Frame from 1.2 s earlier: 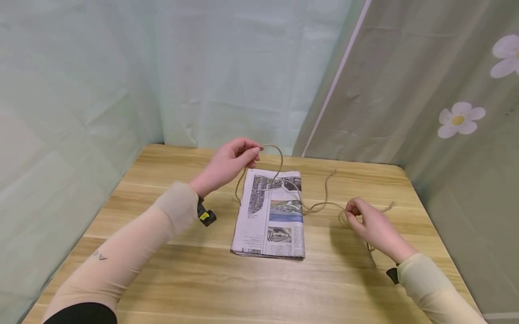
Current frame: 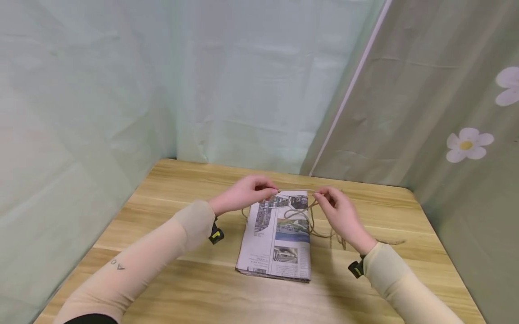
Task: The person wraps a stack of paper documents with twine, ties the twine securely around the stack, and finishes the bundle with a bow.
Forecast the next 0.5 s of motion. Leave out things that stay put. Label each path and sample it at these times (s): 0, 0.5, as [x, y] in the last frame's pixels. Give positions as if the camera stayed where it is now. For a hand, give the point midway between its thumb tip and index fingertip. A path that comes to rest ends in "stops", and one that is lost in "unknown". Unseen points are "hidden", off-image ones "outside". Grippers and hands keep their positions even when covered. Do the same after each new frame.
right hand: [307, 196] [316, 202]

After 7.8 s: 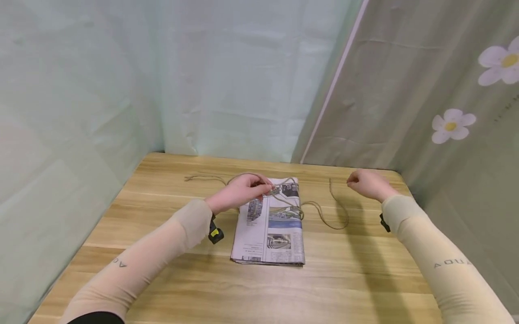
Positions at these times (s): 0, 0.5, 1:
right hand: [338, 183] [335, 206] [336, 202]

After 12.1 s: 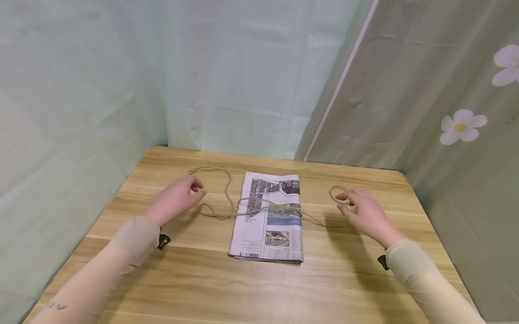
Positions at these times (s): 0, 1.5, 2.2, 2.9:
length of brown twine: [270, 206] [275, 212] stops
right hand: [327, 204] [298, 215] [302, 211] [281, 189]

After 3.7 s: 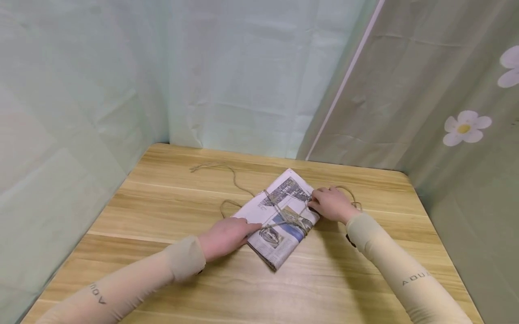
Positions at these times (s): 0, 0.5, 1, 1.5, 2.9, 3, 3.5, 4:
length of brown twine: hidden [284, 224] [275, 225] [276, 225] [275, 224] [275, 224] [276, 223] [275, 218]

